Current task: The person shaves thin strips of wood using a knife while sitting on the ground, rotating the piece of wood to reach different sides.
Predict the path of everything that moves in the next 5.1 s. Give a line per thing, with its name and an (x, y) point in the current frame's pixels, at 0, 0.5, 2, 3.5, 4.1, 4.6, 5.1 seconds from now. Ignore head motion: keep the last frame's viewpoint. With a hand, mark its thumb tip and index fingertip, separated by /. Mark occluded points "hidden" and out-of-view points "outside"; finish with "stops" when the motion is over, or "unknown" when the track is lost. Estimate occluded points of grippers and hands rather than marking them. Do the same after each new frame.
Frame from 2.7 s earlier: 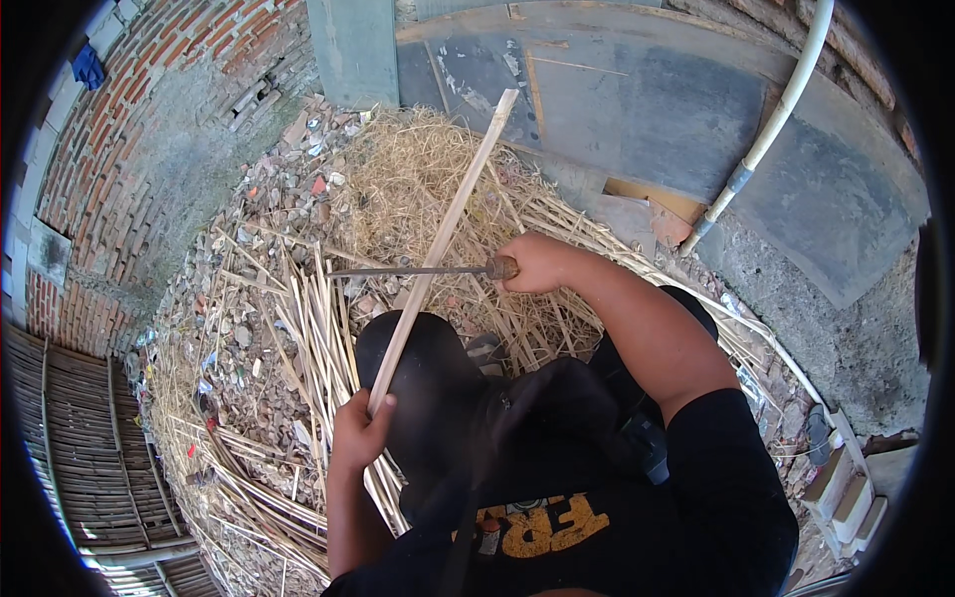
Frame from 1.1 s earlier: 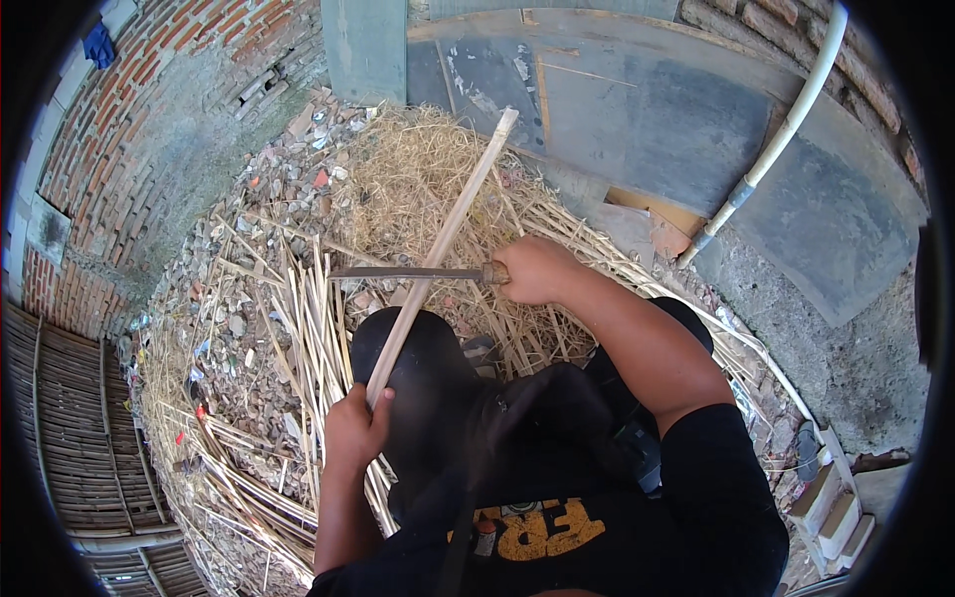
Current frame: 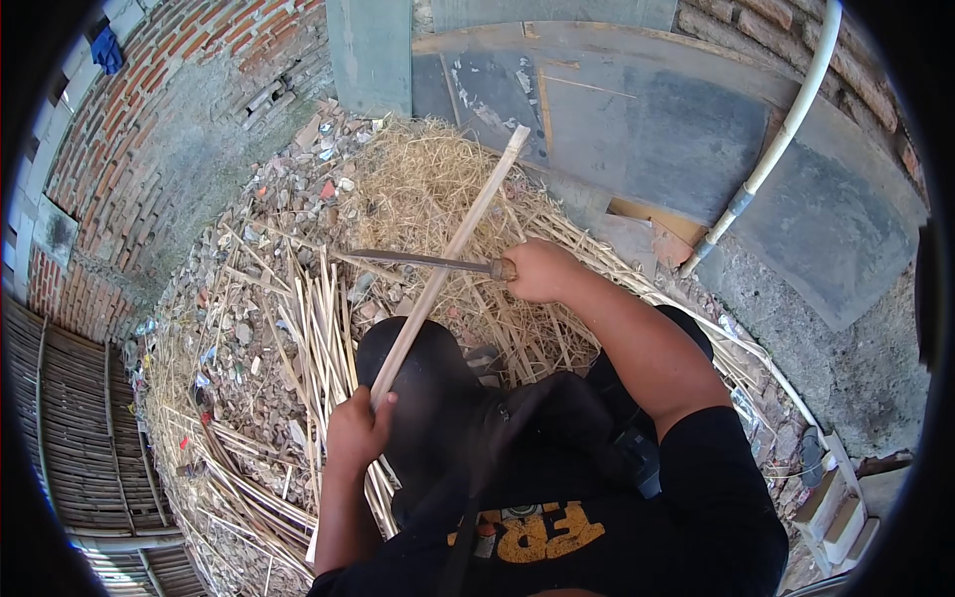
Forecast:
long knife with wooden handle: (431, 263) (438, 249) (428, 272) (427, 272) (448, 235) (473, 212) (431, 269)
right hand: (516, 286)/(515, 278) (520, 277)/(517, 270) (517, 287)/(514, 276) (521, 283)/(513, 273) (531, 268)/(529, 257) (540, 249)/(542, 238) (526, 276)/(520, 266)

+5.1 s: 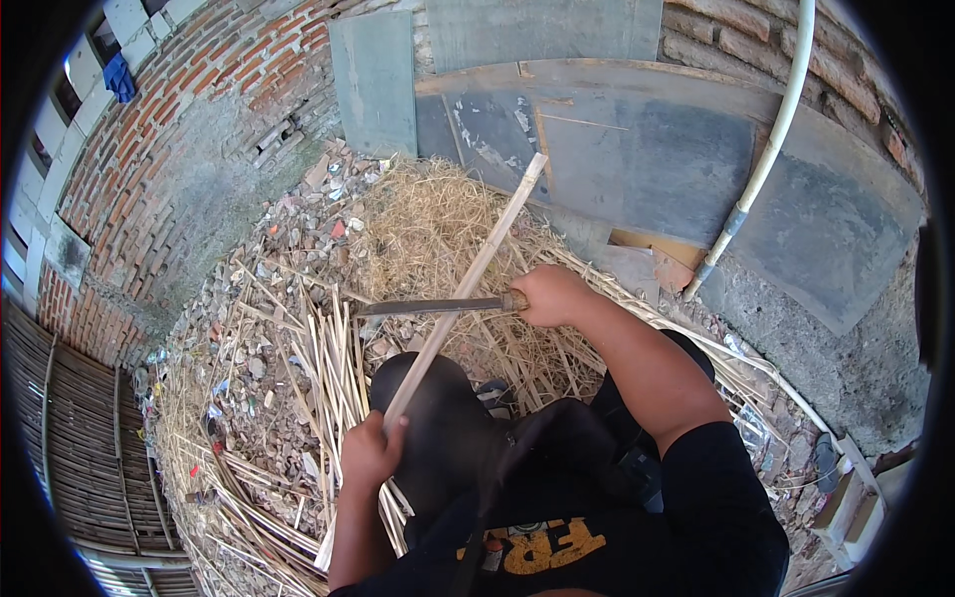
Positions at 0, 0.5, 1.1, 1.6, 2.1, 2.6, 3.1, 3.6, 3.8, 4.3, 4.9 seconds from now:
long knife with wooden handle: (442, 304) (460, 259) (493, 232) (441, 297) stops
right hand: (533, 309)/(527, 299) (539, 290)/(538, 279) (550, 278)/(552, 268) (518, 318)/(521, 306) (520, 319)/(523, 309) (519, 321)/(522, 312) (516, 318)/(520, 312) (512, 322)/(517, 310) stops

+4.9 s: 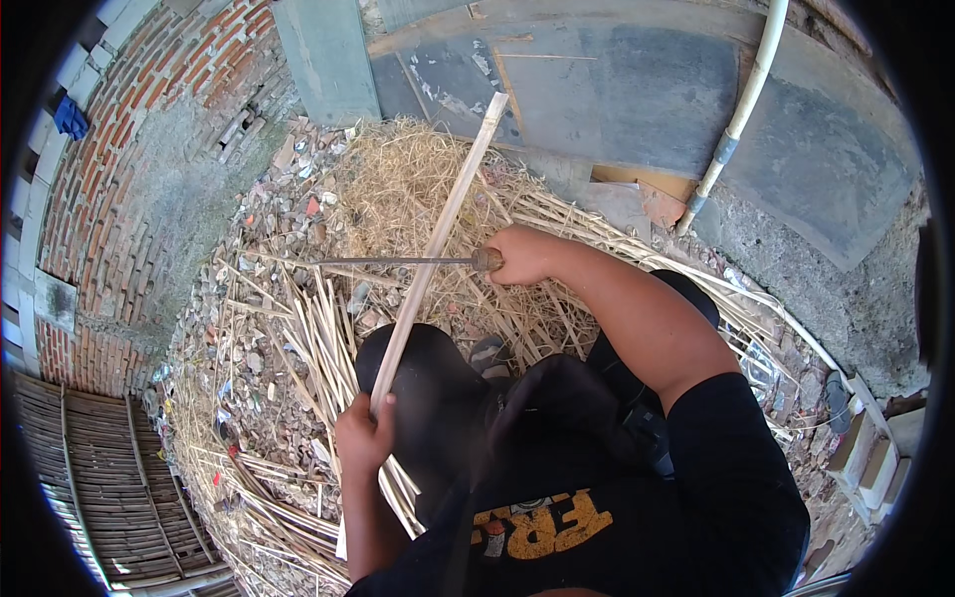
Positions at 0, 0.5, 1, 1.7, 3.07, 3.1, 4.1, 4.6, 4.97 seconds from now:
long knife with wooden handle: (412, 261) (413, 276) (410, 293) (446, 211) (442, 207) (444, 206) (412, 275) stops
right hand: (492, 280)/(491, 266) (503, 262)/(496, 254) (503, 281)/(498, 273) (514, 245)/(512, 235) (512, 242)/(515, 228) (513, 242)/(516, 227) (498, 282)/(499, 274) stops

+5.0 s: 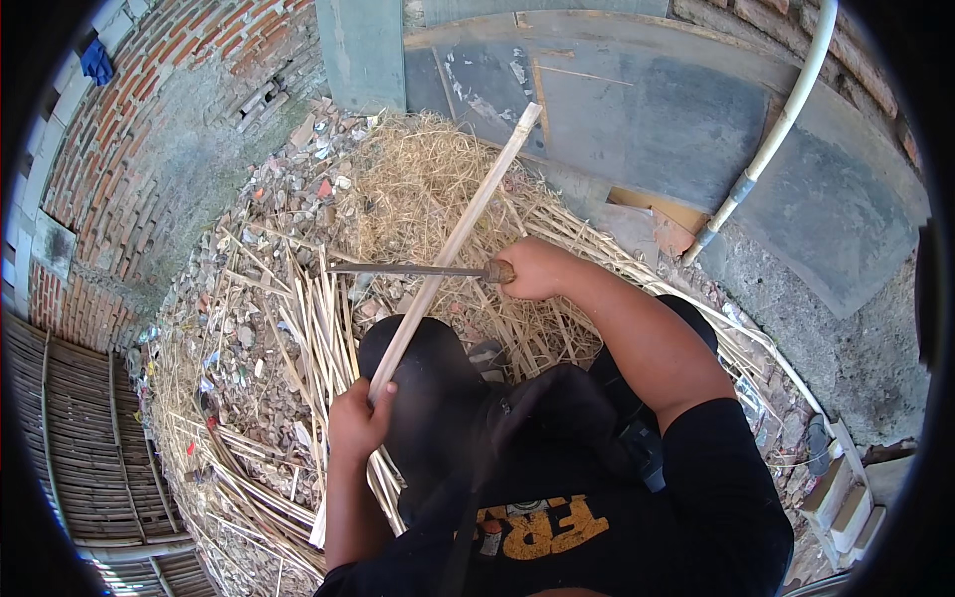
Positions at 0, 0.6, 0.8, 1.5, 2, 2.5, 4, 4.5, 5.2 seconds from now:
long knife with wooden handle: (422, 270) (421, 270) (422, 269) (420, 269) (444, 235) (437, 245) (432, 257) (437, 251) (436, 246)
right hand: (507, 288)/(508, 278) (507, 290)/(508, 282) (506, 289)/(507, 280) (504, 292)/(502, 278) (526, 265)/(524, 257) (525, 275)/(522, 270) (519, 275)/(517, 267) stops

